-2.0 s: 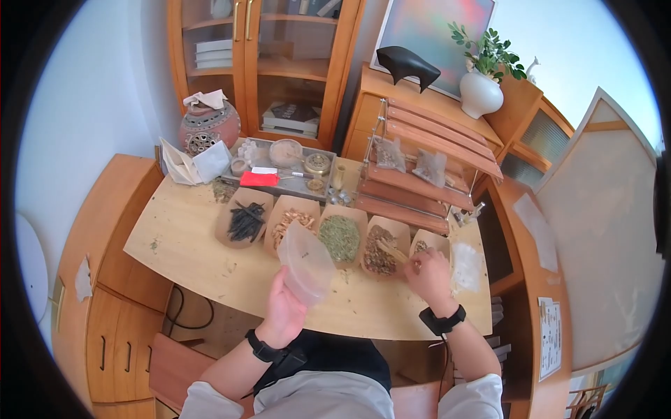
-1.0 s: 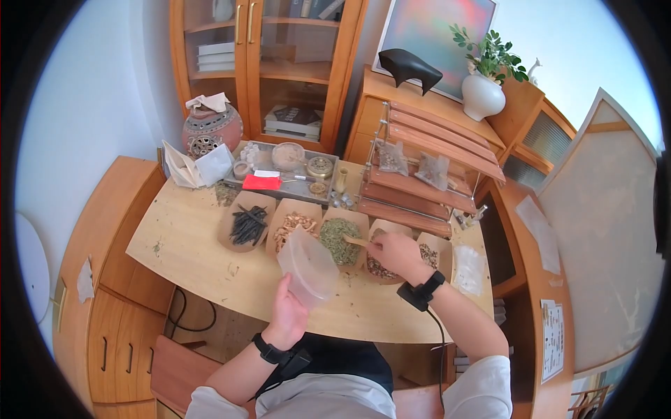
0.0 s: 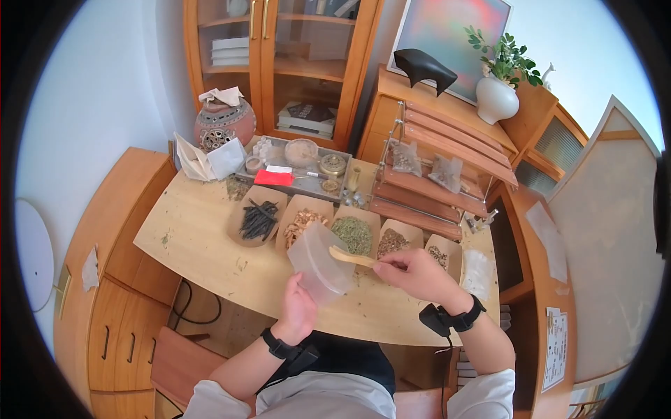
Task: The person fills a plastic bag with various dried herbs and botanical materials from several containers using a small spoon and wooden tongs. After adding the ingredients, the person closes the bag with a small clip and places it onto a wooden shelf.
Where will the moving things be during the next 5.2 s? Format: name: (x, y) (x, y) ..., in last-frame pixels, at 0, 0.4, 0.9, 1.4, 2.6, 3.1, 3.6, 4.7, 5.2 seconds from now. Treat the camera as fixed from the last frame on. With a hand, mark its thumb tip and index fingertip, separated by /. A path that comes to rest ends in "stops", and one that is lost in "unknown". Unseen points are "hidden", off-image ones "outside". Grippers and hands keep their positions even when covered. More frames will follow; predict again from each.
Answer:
wooden tongs: (356, 259) (387, 239) (374, 240) (362, 230) (373, 233) (365, 239) (374, 242) (375, 236) (350, 254)
right hand: (379, 266)/(380, 268) (395, 242)/(402, 247) (380, 244)/(385, 245) (374, 234)/(378, 235) (385, 239)/(384, 244) (386, 245)/(383, 253) (394, 250)/(394, 253) (389, 242)/(387, 248) (371, 261)/(371, 263)

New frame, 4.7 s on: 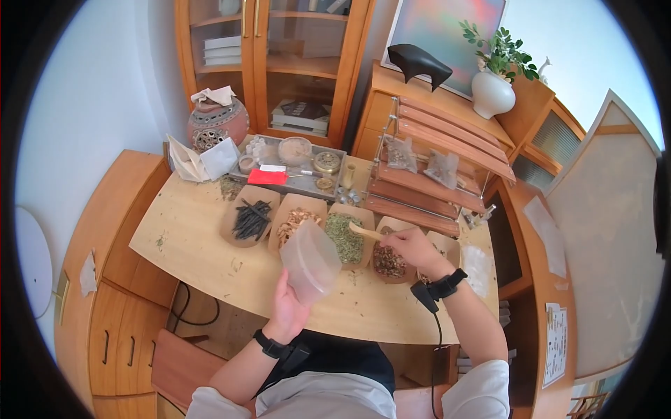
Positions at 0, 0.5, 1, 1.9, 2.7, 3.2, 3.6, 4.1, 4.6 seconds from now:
wooden tongs: (370, 234) (344, 254) (365, 236) (355, 230) (380, 226) (367, 229) (376, 239) (371, 230) (369, 228)
right hand: (385, 240)/(383, 246) (366, 260)/(366, 262) (378, 241)/(378, 238) (365, 232)/(367, 234) (392, 225)/(396, 229) (378, 229)/(381, 231) (388, 242)/(391, 241) (382, 234)/(385, 232) (380, 231)/(381, 228)

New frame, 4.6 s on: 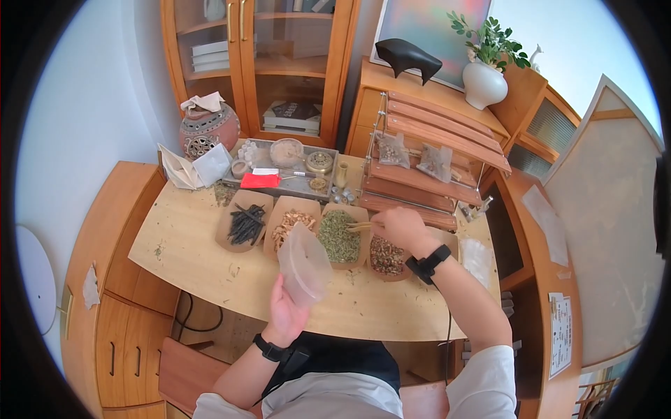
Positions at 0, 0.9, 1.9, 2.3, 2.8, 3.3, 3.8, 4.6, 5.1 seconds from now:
wooden tongs: (364, 226) (365, 224) (374, 249) (356, 248) (370, 241) (367, 241) (370, 230) (347, 252) (371, 250)
right hand: (375, 229)/(376, 226) (385, 230)/(382, 229) (388, 248)/(391, 249) (371, 255)/(375, 255) (384, 243)/(388, 246) (378, 244)/(378, 243) (387, 237)/(383, 240) (373, 258)/(374, 255) (383, 251)/(388, 254)

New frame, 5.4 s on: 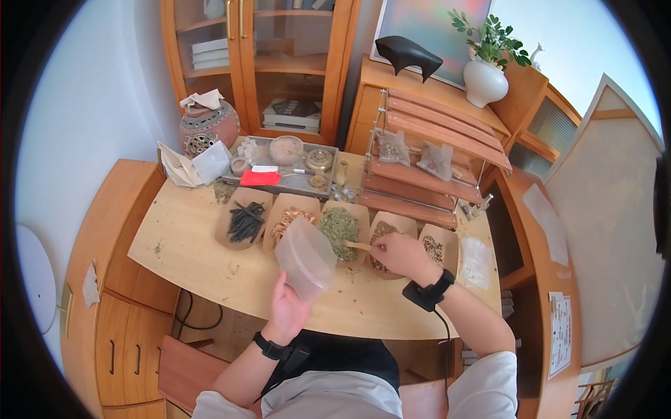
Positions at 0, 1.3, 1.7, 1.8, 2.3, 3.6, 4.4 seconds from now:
wooden tongs: (364, 247) (356, 237) (340, 238) (355, 238) (353, 227) (370, 237) (364, 233)
right hand: (374, 249)/(377, 251) (378, 245)/(377, 240) (357, 244)/(359, 245) (367, 242)/(370, 245) (364, 228)/(366, 229) (381, 241)/(384, 239) (374, 239)/(377, 238)

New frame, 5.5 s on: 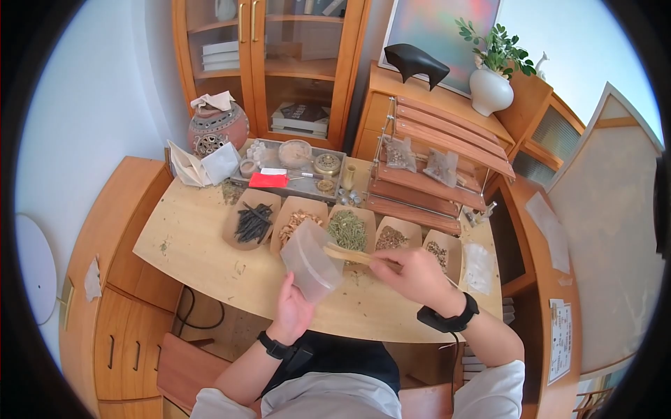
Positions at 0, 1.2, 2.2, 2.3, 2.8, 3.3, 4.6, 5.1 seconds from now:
wooden tongs: (353, 256) (368, 229) (367, 235) (365, 235) (365, 226) (345, 257) (368, 240) (370, 231)
right hand: (377, 265)/(378, 258) (384, 229)/(384, 231) (375, 238)/(375, 239) (376, 238)/(374, 238) (384, 234)/(381, 237) (368, 261)/(367, 259) (376, 244)/(378, 244) (387, 239)/(385, 240)

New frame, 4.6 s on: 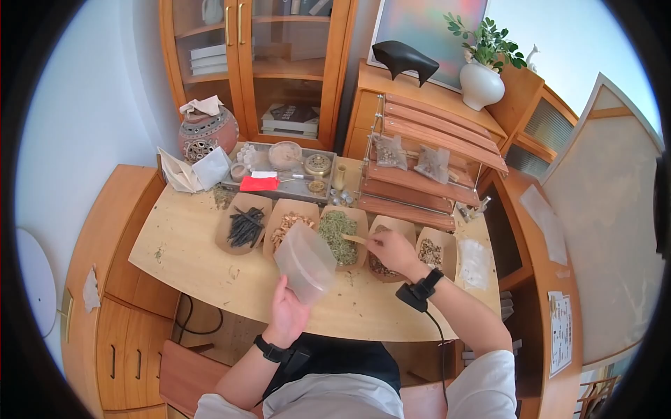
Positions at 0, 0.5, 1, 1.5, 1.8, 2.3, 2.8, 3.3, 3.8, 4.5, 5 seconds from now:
wooden tongs: (361, 240) (362, 231) (342, 258) (359, 240) (339, 230) (362, 220) (363, 229) (369, 241) (361, 236) (360, 230) (352, 231)
right hand: (368, 244)/(371, 244) (379, 238)/(377, 240) (362, 266)/(364, 263) (379, 244)/(380, 245) (352, 235)/(357, 238) (375, 220)/(379, 224) (376, 228)/(378, 232) (384, 246)/(383, 239) (374, 244)/(377, 241) (376, 236)/(375, 236) (378, 238)/(371, 241)

